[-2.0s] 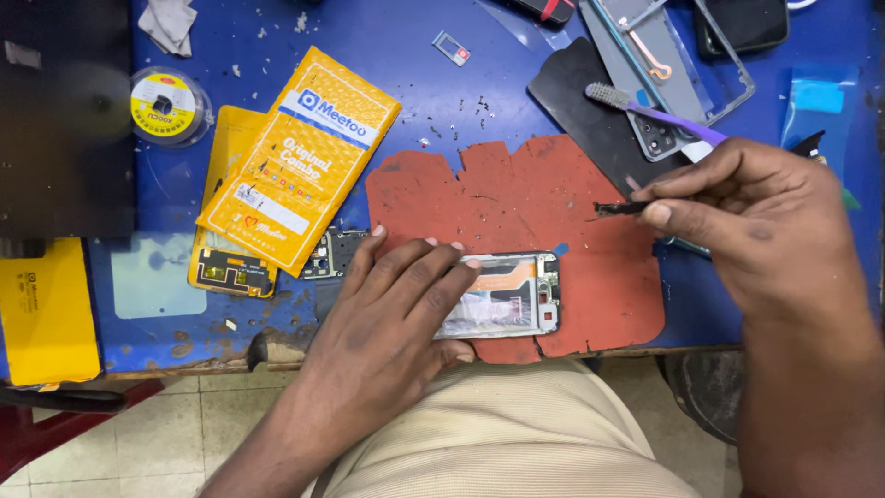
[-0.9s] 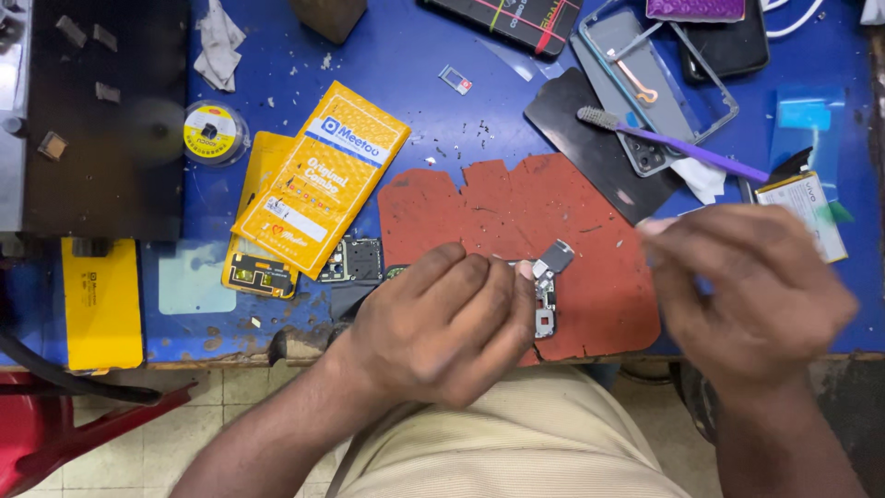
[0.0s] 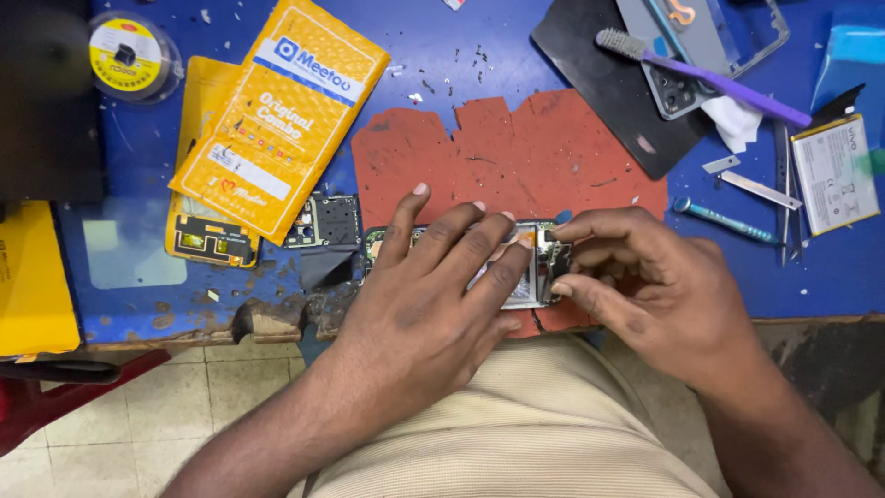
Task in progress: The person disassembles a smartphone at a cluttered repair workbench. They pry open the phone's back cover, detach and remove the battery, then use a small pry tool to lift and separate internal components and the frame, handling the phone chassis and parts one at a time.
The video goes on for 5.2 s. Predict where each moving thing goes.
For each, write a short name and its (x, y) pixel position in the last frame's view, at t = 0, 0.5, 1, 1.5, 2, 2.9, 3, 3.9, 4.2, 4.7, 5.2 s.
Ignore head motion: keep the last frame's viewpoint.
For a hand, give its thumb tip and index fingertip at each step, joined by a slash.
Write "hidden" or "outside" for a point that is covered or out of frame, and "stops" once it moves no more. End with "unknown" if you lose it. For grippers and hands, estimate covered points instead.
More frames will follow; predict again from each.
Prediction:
teal precision screwdriver: (725, 221) (725, 221) (725, 221) (725, 221) (743, 218) (618, 253) (616, 252) (599, 248) (611, 234) (600, 237) (586, 242)
left hand: (505, 328)/(517, 244) (503, 327)/(516, 253) (484, 315)/(502, 248) (502, 324)/(526, 273) (490, 346)/(534, 291) (495, 339)/(536, 287) (493, 340)/(534, 285) (501, 339)/(531, 292) (502, 342)/(532, 293) (502, 345)/(531, 298) (504, 336)/(535, 284)
right hand: (572, 283)/(571, 236) (554, 291)/(553, 228) (540, 292)/(542, 227) (561, 297)/(566, 261) (751, 251)/(768, 234) (587, 268)/(638, 232) (590, 270)/(641, 239) (574, 273)/(600, 242) (578, 259)/(621, 214) (570, 290)/(586, 249) (557, 258)/(590, 210)

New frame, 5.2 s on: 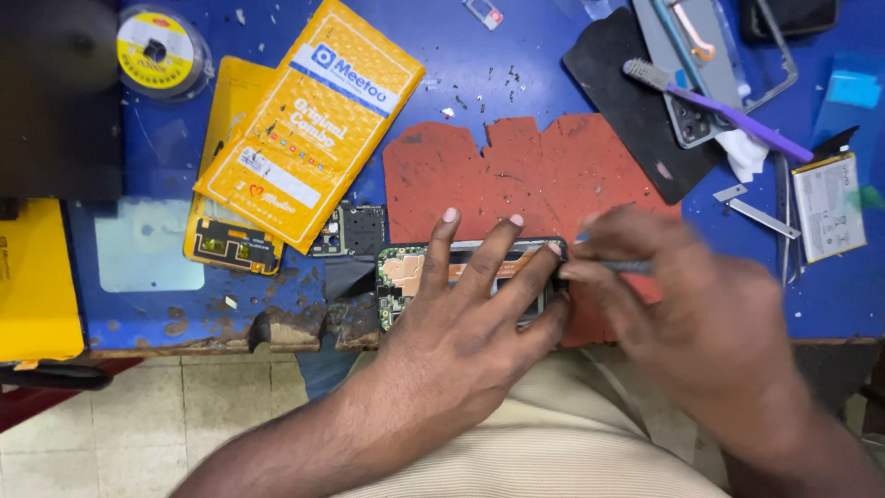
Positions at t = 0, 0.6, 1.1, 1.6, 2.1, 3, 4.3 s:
teal precision screwdriver: (625, 266) (695, 90) (521, 43) (631, 172) (652, 272) (660, 288) (639, 284)
left hand: (518, 349)/(551, 298) (473, 335)/(489, 246) (416, 289)/(444, 257) (467, 264)/(456, 223) (503, 287)/(499, 273) (513, 292)/(506, 279) (511, 337)/(512, 234)
right hand: (578, 275)/(617, 232) (659, 114)/(746, 69) (515, 64)/(544, 10) (607, 186)/(685, 140) (620, 276)/(714, 241) (626, 282)/(714, 256) (615, 292)/(657, 271)

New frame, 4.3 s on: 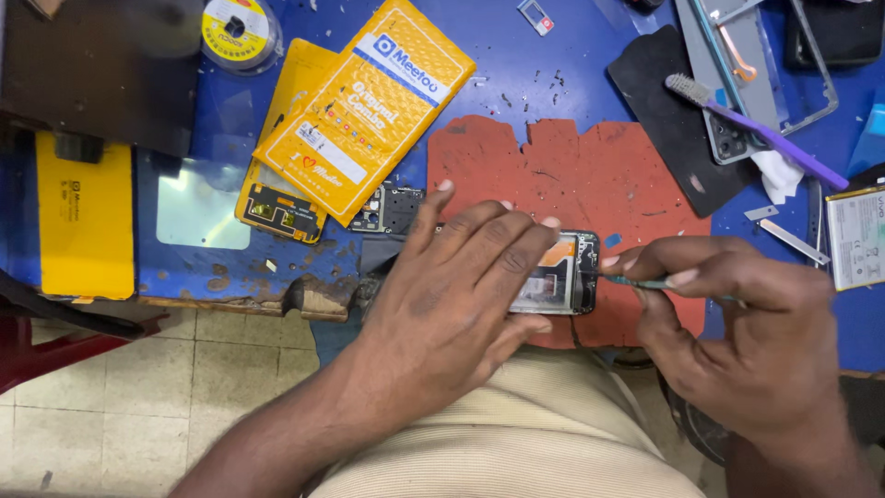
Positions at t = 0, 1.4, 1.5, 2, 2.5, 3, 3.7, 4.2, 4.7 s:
teal precision screwdriver: (666, 286) (657, 275) (656, 269) (652, 273) (653, 269) (615, 270) (649, 277) (646, 276) (619, 272)
left hand: (534, 330)/(547, 228) (517, 322)/(531, 228) (517, 322)/(532, 228) (516, 322)/(531, 226) (516, 323)/(529, 231) (517, 320)/(528, 232) stops
right hand: (640, 296)/(686, 277) (612, 279)/(647, 262) (605, 274)/(667, 240) (604, 279)/(656, 241) (606, 274)/(642, 246) (615, 291)/(630, 279) (610, 279)/(640, 259) (609, 281)/(648, 253) (607, 293)/(633, 264)

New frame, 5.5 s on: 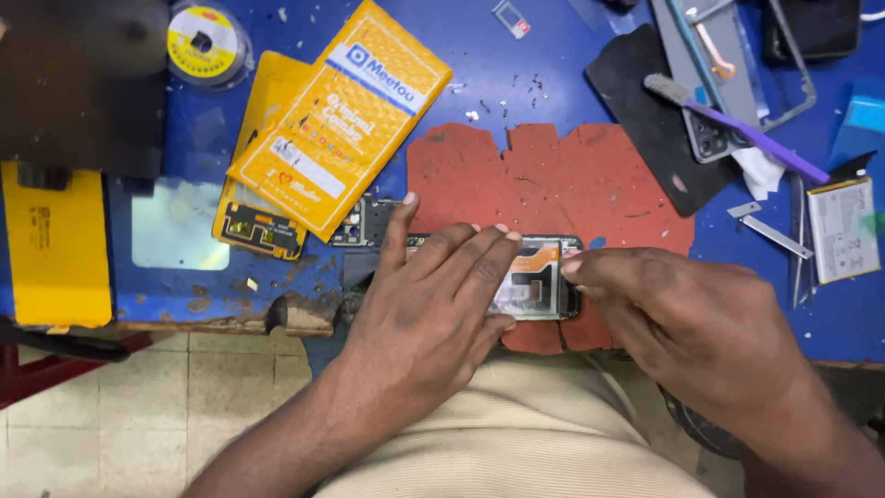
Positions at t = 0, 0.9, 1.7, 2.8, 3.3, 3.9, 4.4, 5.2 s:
smartphone chassis: (491, 278) (491, 278) (491, 278) (584, 176) (494, 62) (477, 167) (453, 127) (544, 150)
left hand: (503, 327)/(506, 239) (345, 324)/(369, 295) (268, 319)/(266, 320) (306, 318)/(300, 193) outside outside/(523, 43) outside/(537, 40) (525, 153)/(518, 67)
right hand: (592, 296)/(595, 270) (731, 267)/(752, 267) (628, 302)/(649, 264) (714, 228)/(577, 153) (513, 205)/(591, 59) (478, 259)/(494, 145) (568, 230)/(582, 142) (571, 220)/(585, 148)

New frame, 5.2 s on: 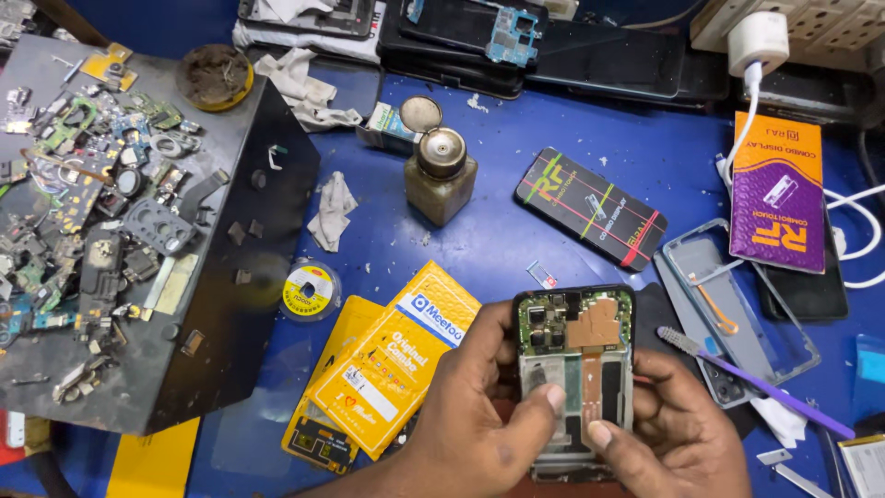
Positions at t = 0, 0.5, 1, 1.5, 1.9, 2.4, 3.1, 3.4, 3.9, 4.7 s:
smartphone chassis: (575, 383) (574, 400) (586, 361) (595, 399) (579, 409) (540, 394) (510, 389) (455, 374) (416, 344) outside
long metal cutter blade: (792, 483) (792, 483) (792, 483) (792, 483) (792, 483) (792, 483) (792, 483) (792, 483) (801, 462) outside
left hand: (559, 394)/(551, 316) (538, 403)/(546, 328) (569, 394)/(560, 331) (518, 349)/(546, 239) (468, 364)/(594, 274) (445, 330)/(568, 252) (417, 297)/(529, 240) (419, 342)/(502, 268) (409, 377)/(467, 262) outside/(503, 420)
right hand: (604, 432)/(613, 359) (611, 447)/(613, 379) (562, 438)/(614, 329) (678, 406)/(561, 355) (657, 407)/(557, 352) (648, 427)/(530, 383) (698, 353)/(663, 329) outside (806, 477)/(815, 456) outside

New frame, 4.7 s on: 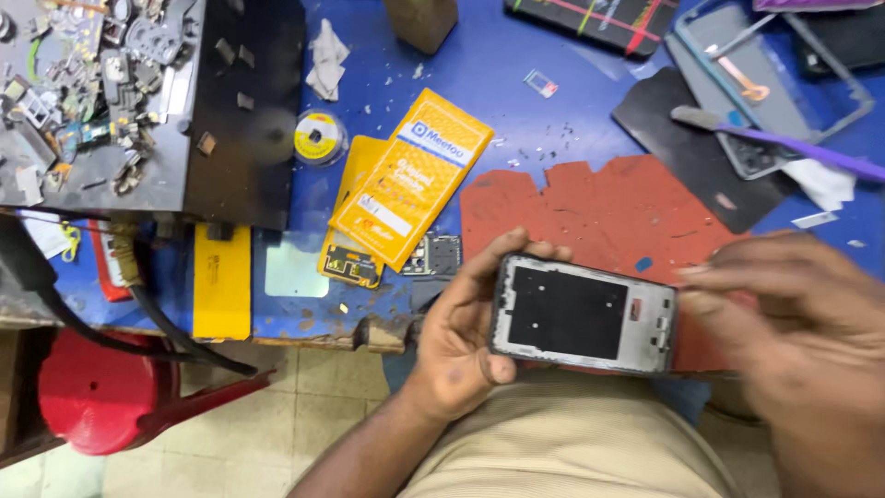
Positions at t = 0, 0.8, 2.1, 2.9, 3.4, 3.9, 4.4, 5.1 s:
smartphone chassis: (584, 315) (567, 316) (571, 318) (563, 303) (540, 321) (536, 330) stops
long metal cutter blade: (687, 288) (518, 279) (530, 281) (746, 267) (654, 269) (581, 258) (570, 260) (571, 268)
left hand: (509, 370)/(517, 233) (501, 364)/(513, 254) (498, 366)/(513, 255) (486, 340)/(488, 239) (482, 304)/(502, 217) (545, 239)/(543, 229) (541, 245)/(545, 238) (544, 247)/(547, 240)
right hand: (692, 291)/(702, 279) (527, 285)/(536, 265) (534, 287)/(554, 279) (754, 282)/(756, 275) (668, 271)/(671, 265) (598, 262)/(596, 245) (582, 265)/(582, 249) (582, 273)/(581, 255)

